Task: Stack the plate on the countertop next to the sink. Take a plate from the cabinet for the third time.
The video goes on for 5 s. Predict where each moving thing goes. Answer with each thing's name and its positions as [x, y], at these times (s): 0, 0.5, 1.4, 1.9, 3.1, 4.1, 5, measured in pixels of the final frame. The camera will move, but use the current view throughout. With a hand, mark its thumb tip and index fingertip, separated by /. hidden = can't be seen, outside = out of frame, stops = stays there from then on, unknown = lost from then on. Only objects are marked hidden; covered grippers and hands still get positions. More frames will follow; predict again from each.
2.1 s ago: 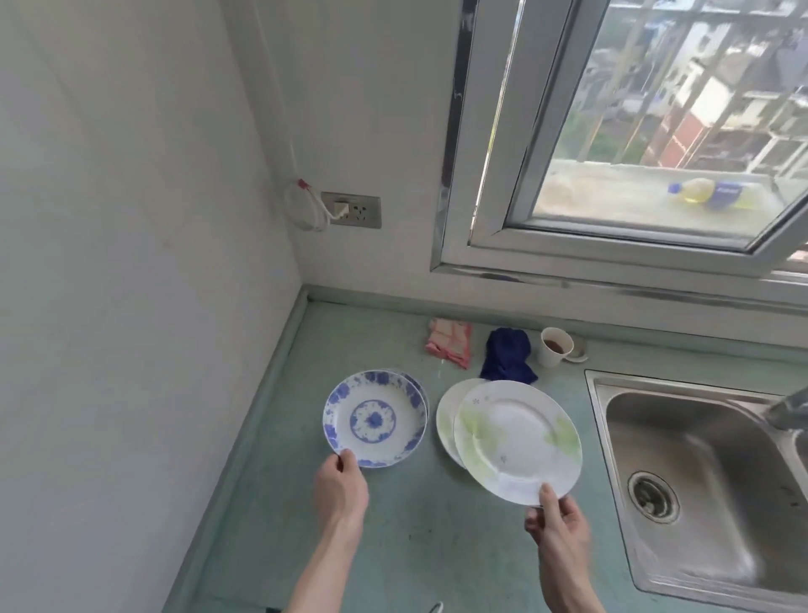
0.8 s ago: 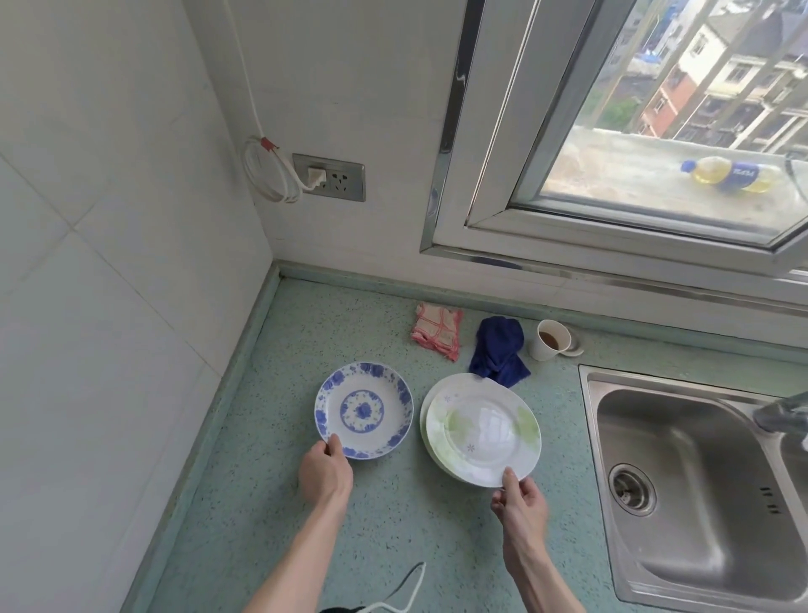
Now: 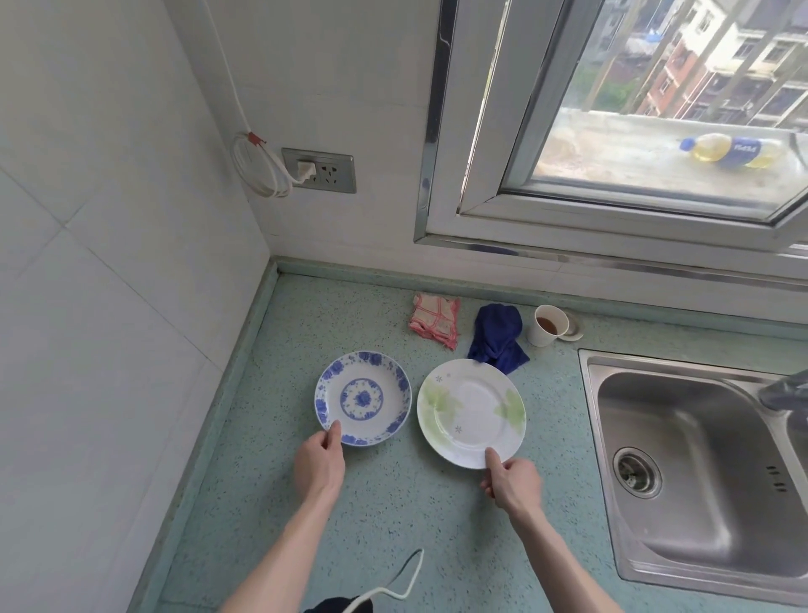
left hand: [334, 423]/[340, 457] [350, 424]/[348, 424] outside unknown
right hand: [491, 450]/[482, 486] [500, 423]/[499, 428] [449, 527]/[430, 442] unknown

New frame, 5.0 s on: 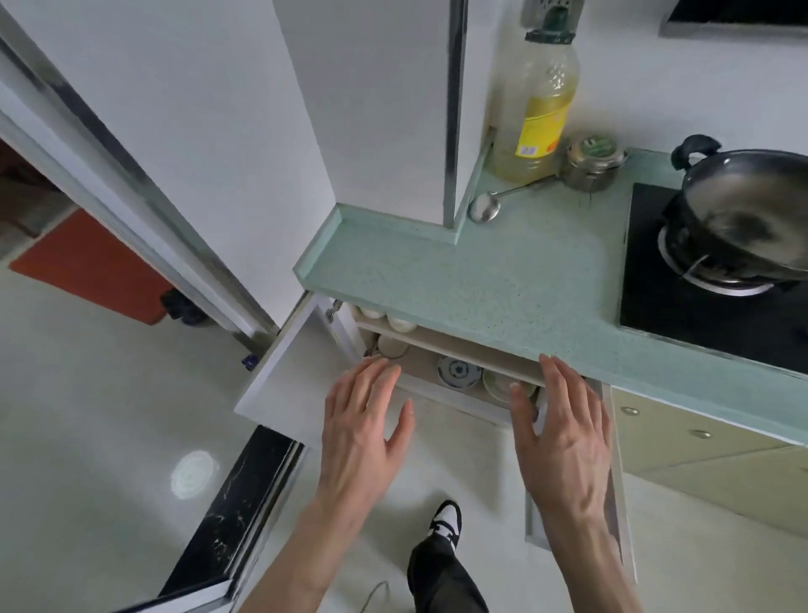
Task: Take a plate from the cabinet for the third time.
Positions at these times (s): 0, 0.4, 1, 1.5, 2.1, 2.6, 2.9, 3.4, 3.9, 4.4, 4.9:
blue and white floral plate: [458, 370] [458, 370] [458, 370] [458, 370] [458, 370] [457, 370] [457, 370] [456, 370] [442, 377] [403, 399] [351, 381]
white plate with green leaves: [504, 386] [504, 386] [504, 386] [504, 386] [504, 386] [506, 380] [506, 381] [506, 385] [497, 391] [481, 414] [471, 401]
left hand: [404, 401]/[394, 372] [407, 364]/[402, 344] [418, 393]/[416, 380] [435, 395]/[435, 385] [442, 380]/[436, 383] [448, 377]/[443, 387] [444, 377]/[442, 383] [441, 372]/[440, 377] [426, 386]/[426, 396] [382, 413]/[382, 431] [325, 406]/[324, 426]
right hand: [522, 389]/[548, 362] [502, 379]/[525, 363] [482, 409]/[498, 402] [484, 415]/[499, 411] [504, 397]/[502, 408] [507, 393]/[504, 404] [511, 395]/[505, 408] [509, 399]/[505, 404] [503, 409]/[500, 412] [492, 442]/[487, 447] [487, 448]/[474, 467]

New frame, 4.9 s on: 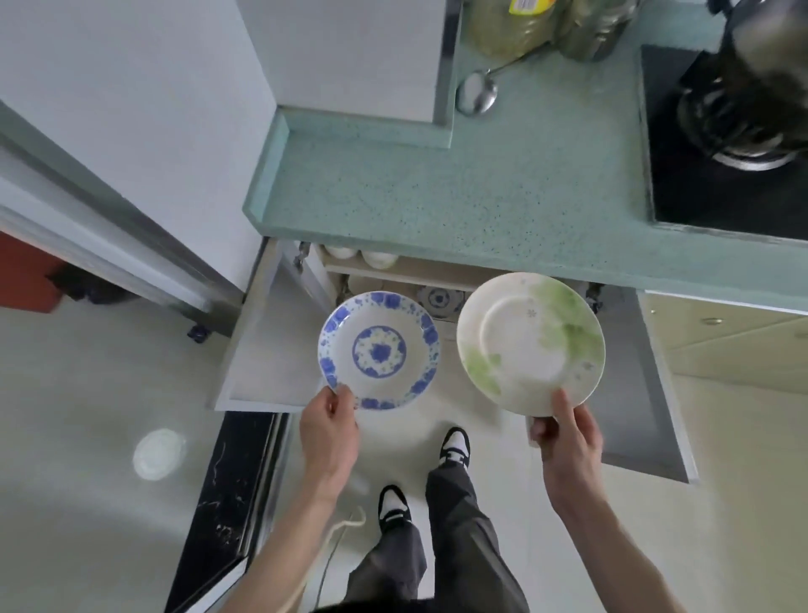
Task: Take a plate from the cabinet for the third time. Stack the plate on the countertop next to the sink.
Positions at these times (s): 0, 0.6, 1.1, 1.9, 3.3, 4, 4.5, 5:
blue and white floral plate: [379, 350] [470, 318] outside outside outside outside outside outside
white plate with green leaves: [532, 344] outside outside outside outside outside outside outside
left hand: [344, 385]/[352, 411] [408, 357]/[407, 398] [759, 399]/[774, 458] outside outside outside outside outside
right hand: [557, 393]/[548, 418] outside/[795, 536] outside outside outside outside outside outside

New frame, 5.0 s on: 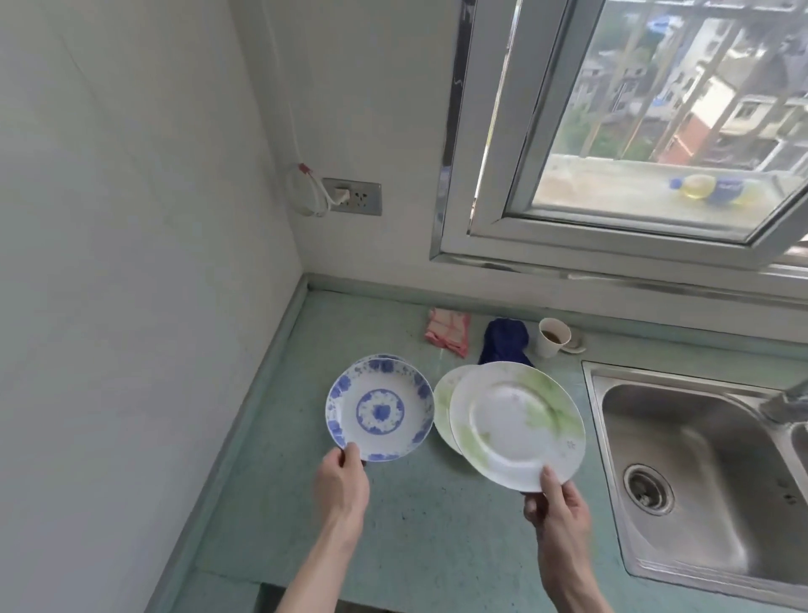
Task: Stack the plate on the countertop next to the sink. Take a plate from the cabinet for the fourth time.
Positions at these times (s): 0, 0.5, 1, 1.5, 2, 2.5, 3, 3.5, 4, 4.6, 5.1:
blue and white floral plate: [380, 408] [381, 404] [381, 399] [380, 393] [381, 392] [385, 393] [385, 393] [385, 393] hidden hidden hidden
white plate with green leaves: [518, 426] [498, 414] [486, 416] [482, 413] [481, 414] [486, 419] [486, 419] [486, 419] hidden hidden hidden
left hand: [348, 446]/[358, 473] [353, 434]/[364, 456] [354, 426]/[365, 448] [355, 417]/[363, 443] [360, 412]/[361, 442] [378, 416]/[367, 415] [404, 484]/[368, 460] outside unknown
right hand: [541, 469]/[529, 473] [518, 448]/[508, 450] [507, 448]/[496, 454] [503, 442]/[492, 474] [500, 443]/[499, 483] [518, 416]/[524, 405] [498, 409]/[489, 367] outside unknown

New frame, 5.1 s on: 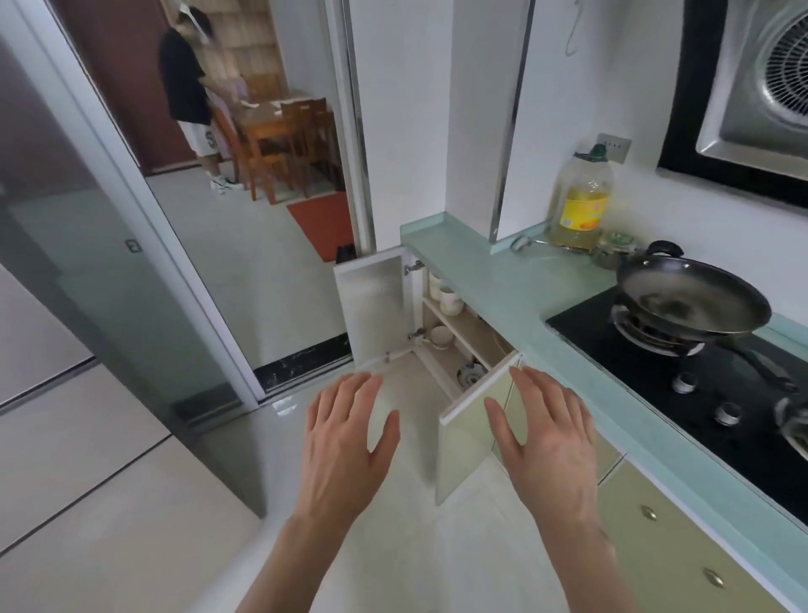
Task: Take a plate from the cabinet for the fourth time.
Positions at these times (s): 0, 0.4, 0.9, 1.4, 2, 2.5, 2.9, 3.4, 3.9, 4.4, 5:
blue and white floral plate: [471, 375] [471, 375] [471, 375] [471, 375] [471, 375] [471, 375] [471, 375] [471, 375] [470, 376] [462, 376] [432, 354]
white plate with green leaves: hidden hidden [497, 402] [497, 402] [497, 402] [497, 402] [497, 402] [497, 402] [497, 400] [490, 402] [459, 388]
left hand: [391, 413]/[379, 384] [346, 335]/[339, 317] [326, 270]/[330, 260] [380, 252]/[385, 243] [411, 251]/[416, 246] [423, 311]/[428, 306] [432, 351]/[437, 347] [450, 371]/[451, 370] [460, 374]/[456, 381] [450, 376]/[446, 379] [418, 357]/[415, 363]
right hand: [495, 404]/[519, 378] [433, 324]/[455, 307] [396, 276]/[424, 267] [424, 267]/[448, 266] [441, 271]/[458, 275] [447, 333]/[462, 339] [458, 377]/[472, 384] [479, 402]/[489, 409] [495, 415]/[485, 415] [486, 418]/[482, 416] [452, 408]/[448, 406]

